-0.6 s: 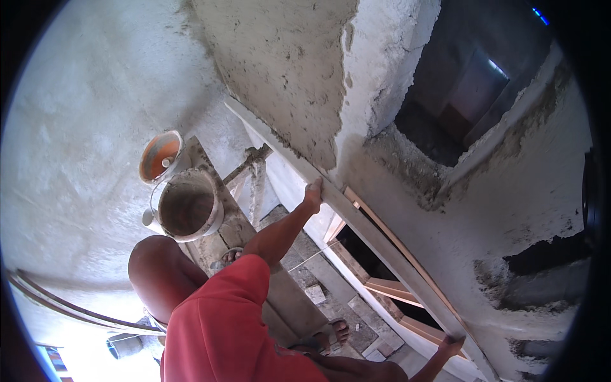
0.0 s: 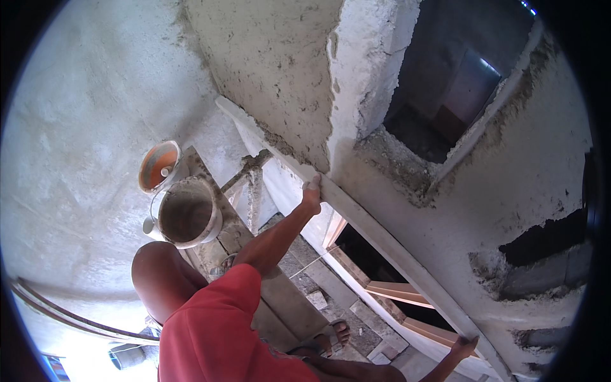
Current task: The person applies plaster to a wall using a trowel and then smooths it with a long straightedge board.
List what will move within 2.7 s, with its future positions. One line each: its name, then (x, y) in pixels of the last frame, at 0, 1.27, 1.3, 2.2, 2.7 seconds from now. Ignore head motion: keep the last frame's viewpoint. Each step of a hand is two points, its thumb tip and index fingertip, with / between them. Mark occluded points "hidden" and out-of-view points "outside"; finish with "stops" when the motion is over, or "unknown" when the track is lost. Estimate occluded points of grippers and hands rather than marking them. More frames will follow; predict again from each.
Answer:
long straightedge board: (372, 232) (376, 218) (386, 216) (401, 218) (364, 263)
left hand: (319, 174)/(317, 177) (350, 168)/(348, 173) (356, 167)/(353, 173) (386, 197)/(377, 195) (349, 245)/(341, 243)
right hand: (478, 337)/(476, 332) (497, 352)/(501, 351) (497, 354)/(503, 353) (511, 359)/(511, 359) (487, 376)/(484, 374)

